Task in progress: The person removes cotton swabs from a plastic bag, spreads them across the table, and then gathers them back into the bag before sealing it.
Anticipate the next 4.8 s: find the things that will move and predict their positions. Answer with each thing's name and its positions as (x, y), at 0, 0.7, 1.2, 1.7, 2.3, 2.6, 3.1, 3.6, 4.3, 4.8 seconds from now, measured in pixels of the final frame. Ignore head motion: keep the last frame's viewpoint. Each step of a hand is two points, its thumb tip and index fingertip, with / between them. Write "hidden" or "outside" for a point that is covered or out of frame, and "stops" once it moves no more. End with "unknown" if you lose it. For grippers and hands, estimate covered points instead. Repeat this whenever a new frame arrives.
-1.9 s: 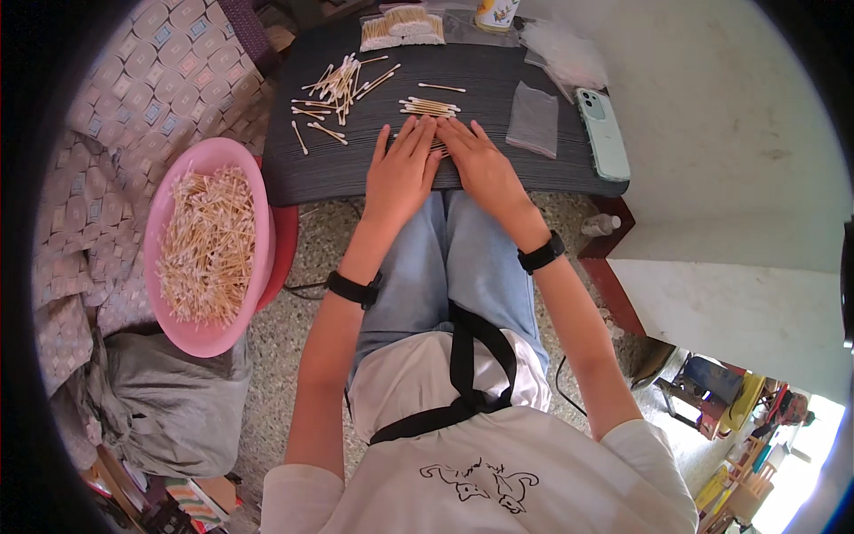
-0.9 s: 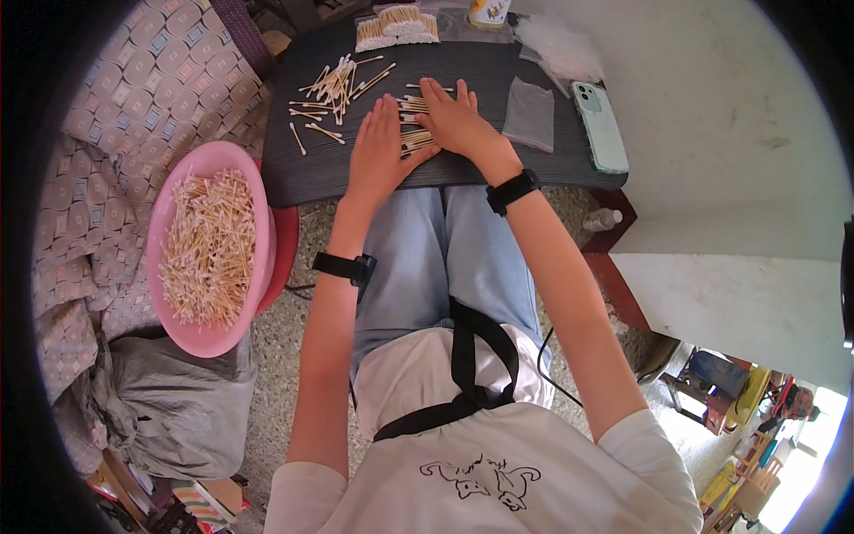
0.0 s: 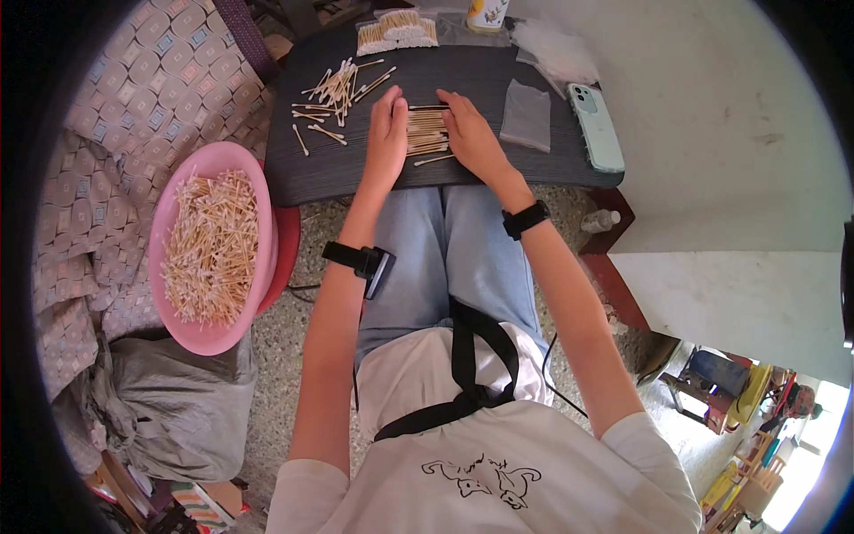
left hand: (403, 101)/(397, 87) (386, 101)/(394, 86) (396, 97)/(404, 82) (443, 165)/(428, 125) (447, 138)/(428, 102) (443, 125)/(427, 96) (437, 118)/(416, 88) (421, 137)/(408, 105) (426, 139)/(423, 105) (424, 141)/(420, 110)
right hand: (446, 112)/(439, 91) (460, 119)/(464, 97) (448, 110)/(449, 92) (437, 156)/(443, 122) (439, 134)/(444, 99) (440, 126)/(444, 93) (436, 118)/(448, 83) (444, 138)/(459, 101) (433, 133)/(435, 102) (434, 140)/(435, 109)

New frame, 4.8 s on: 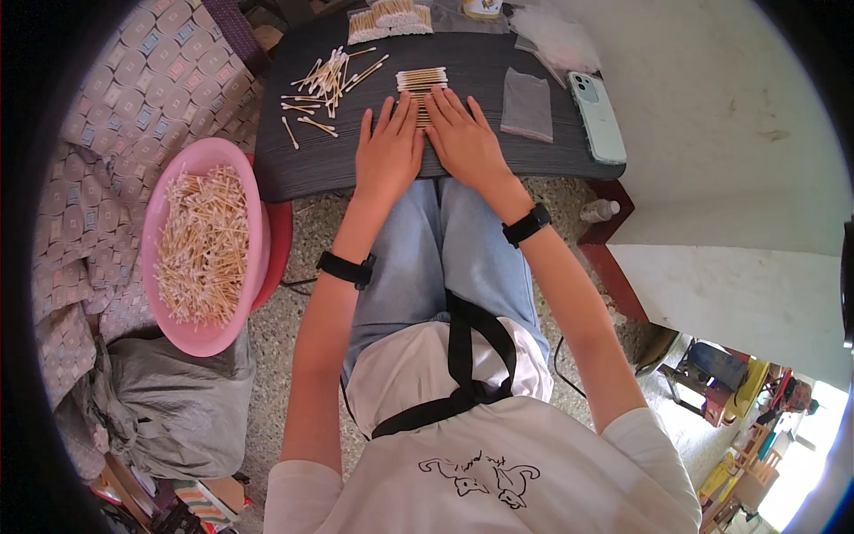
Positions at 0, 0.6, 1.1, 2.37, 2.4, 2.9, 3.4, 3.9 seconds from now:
bundle of wooden cotton swabs: (422, 109) (420, 114) (421, 127) (428, 135) (429, 135) (442, 158) (456, 181) (442, 207)
left hand: (417, 130)/(413, 98) (412, 130)/(402, 101) (409, 143)/(406, 116) (411, 144)/(414, 131) (411, 145)/(415, 132) (430, 164)/(427, 156) (447, 190)/(442, 186) (402, 148)/(464, 147)
right hand: (428, 129)/(428, 97) (429, 130)/(433, 97) (436, 143)/(433, 111) (447, 143)/(439, 132) (448, 143)/(440, 132) (453, 159)/(444, 146) (462, 164)/(467, 173) (452, 193)/(460, 191)

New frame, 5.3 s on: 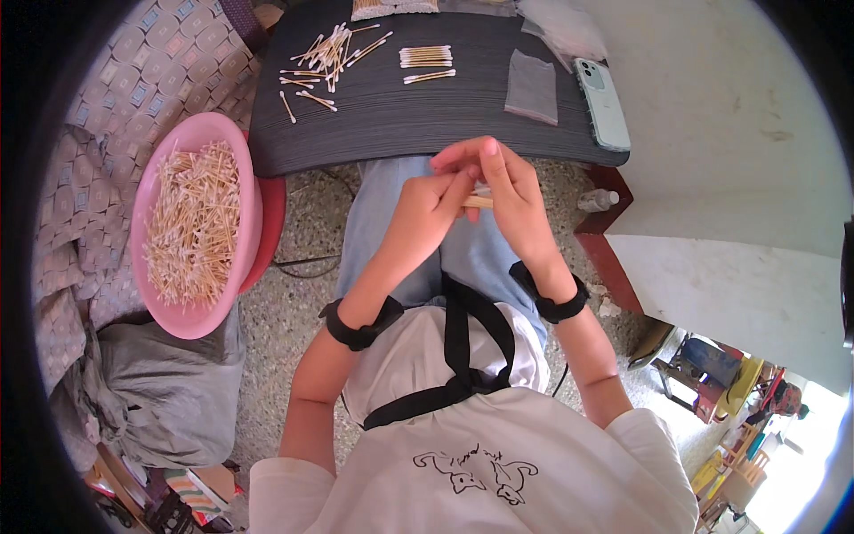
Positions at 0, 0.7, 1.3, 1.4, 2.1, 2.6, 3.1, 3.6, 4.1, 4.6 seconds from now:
bundle of wooden cotton swabs: (476, 199) (472, 191) (482, 201) (485, 201) (539, 99) (516, 150) (517, 167) (498, 154) (487, 191) (483, 197)
small clear zip bag: (532, 88) (532, 88) (532, 88) (532, 88) (531, 86) (510, 118) (486, 117) (483, 126) (486, 174) (479, 184)
left hand: (471, 172)/(474, 204) (464, 188)/(473, 186) (478, 211)/(473, 200) (475, 205)/(470, 199) (474, 187)/(480, 177) (488, 159)/(492, 132) (491, 159)/(492, 153) (496, 170)/(501, 161) (469, 192)/(478, 173) (472, 188)/(469, 183)
right hand: (478, 146)/(443, 158) (484, 190)/(483, 179) (495, 209)/(489, 201) (490, 210)/(489, 200) (552, 103)/(557, 109) (528, 160)/(532, 163) (528, 179)/(528, 184) (512, 168)/(503, 177) (498, 197)/(499, 192) (511, 183)/(505, 169)

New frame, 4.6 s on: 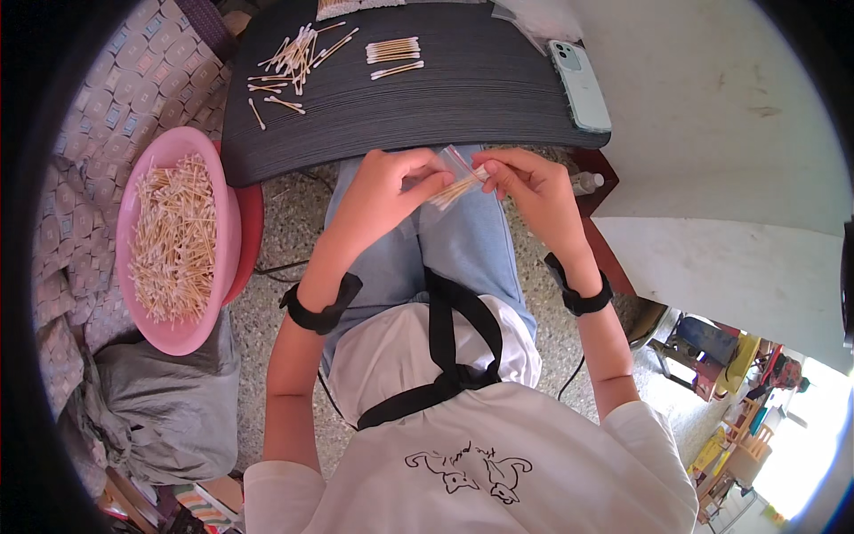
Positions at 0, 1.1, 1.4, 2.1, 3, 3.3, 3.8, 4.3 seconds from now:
bundle of wooden cotton swabs: (458, 188) (420, 240) (425, 226) (422, 222) (426, 228) (403, 246) (410, 197) (417, 178)
small clear zip bag: (451, 176) (424, 215) (428, 203) (435, 193) (443, 202) (428, 209) (421, 165) (431, 158)
left hand: (446, 180)/(443, 175) (440, 197)/(437, 191) (437, 194)/(434, 189) (447, 176)/(441, 170) (453, 191)/(440, 189) (449, 192)/(436, 184) (419, 165)/(410, 162) (407, 151)/(408, 151)
right hand: (486, 172)/(480, 158) (449, 205)/(439, 208) (452, 203)/(443, 204) (449, 197)/(432, 203) (428, 221)/(433, 227) (428, 214)/(433, 222) (430, 169)/(421, 159) (442, 168)/(441, 170)

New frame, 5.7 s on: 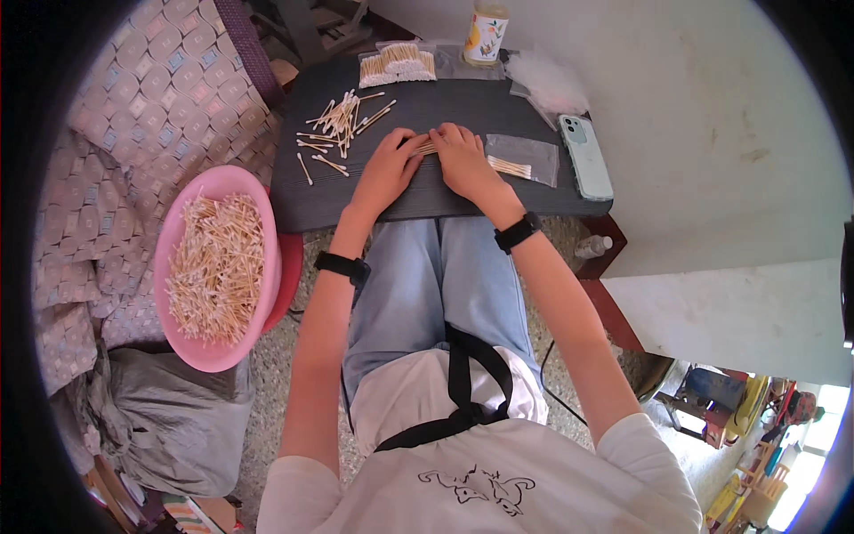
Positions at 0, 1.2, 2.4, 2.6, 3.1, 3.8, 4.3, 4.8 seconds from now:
bundle of wooden cotton swabs: (508, 167) (508, 167) (508, 167) (508, 167) (508, 167) (508, 167) (457, 199) (428, 197)
bundle of wooden cotton swabs: (426, 148) (428, 166) (433, 203) (440, 228) (452, 250) (527, 162) (476, 181) (518, 197)
small clear zip bag: (522, 160) (522, 160) (522, 160) (522, 160) (522, 160) (519, 156) (465, 185) (465, 185)
left hand: (418, 159)/(425, 135) (425, 177)/(423, 149) (424, 206)/(416, 199) (434, 236)/(423, 230) (445, 254)/(431, 261) (425, 244)/(441, 228) (457, 209)/(461, 197) (503, 199)/(487, 187)
right hand: (441, 158)/(432, 131) (441, 174)/(432, 151) (439, 207)/(437, 201) (443, 234)/(447, 236) (453, 258)/(457, 253) (535, 168)/(543, 171) (489, 191)/(496, 196) (528, 204)/(533, 215)

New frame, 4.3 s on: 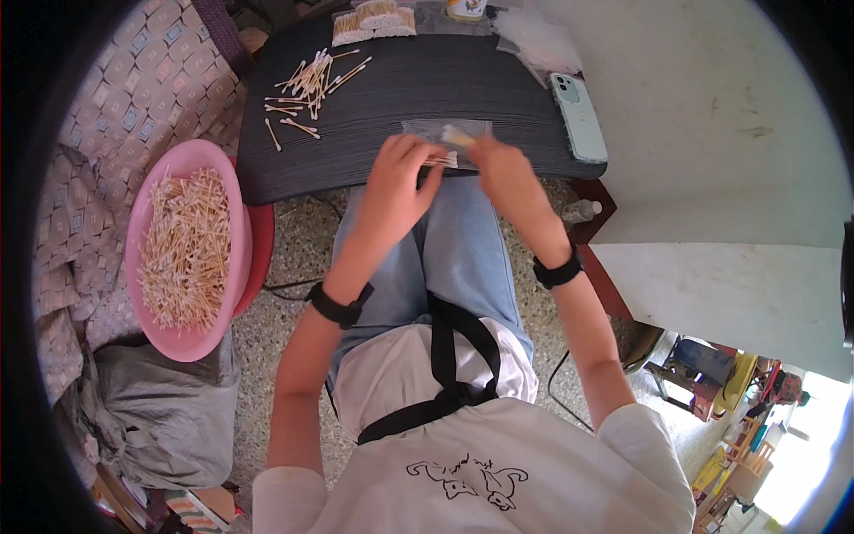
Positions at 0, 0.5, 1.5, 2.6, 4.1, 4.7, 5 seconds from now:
bundle of wooden cotton swabs: (438, 159) (406, 157) (403, 158) (431, 156) (408, 156) (410, 156) (415, 161)
bundle of wooden cotton swabs: (459, 138) (507, 156) (474, 154) (450, 142) (419, 136) (415, 142) (421, 146)
small clear zip bag: (447, 143) (447, 143) (433, 143) (434, 142) (410, 134) (410, 136) (418, 137)
left hand: (438, 170)/(442, 155) (489, 159)/(471, 146) (468, 144)/(462, 140) (421, 153)/(420, 147) (410, 114)/(408, 108) (409, 113)/(411, 104) (424, 115)/(425, 109)
right hand: (473, 150)/(481, 155) (515, 164)/(521, 176) (478, 153)/(484, 162) (464, 144)/(473, 152) (432, 125)/(431, 118) (427, 131)/(417, 126) (424, 130)/(413, 131)

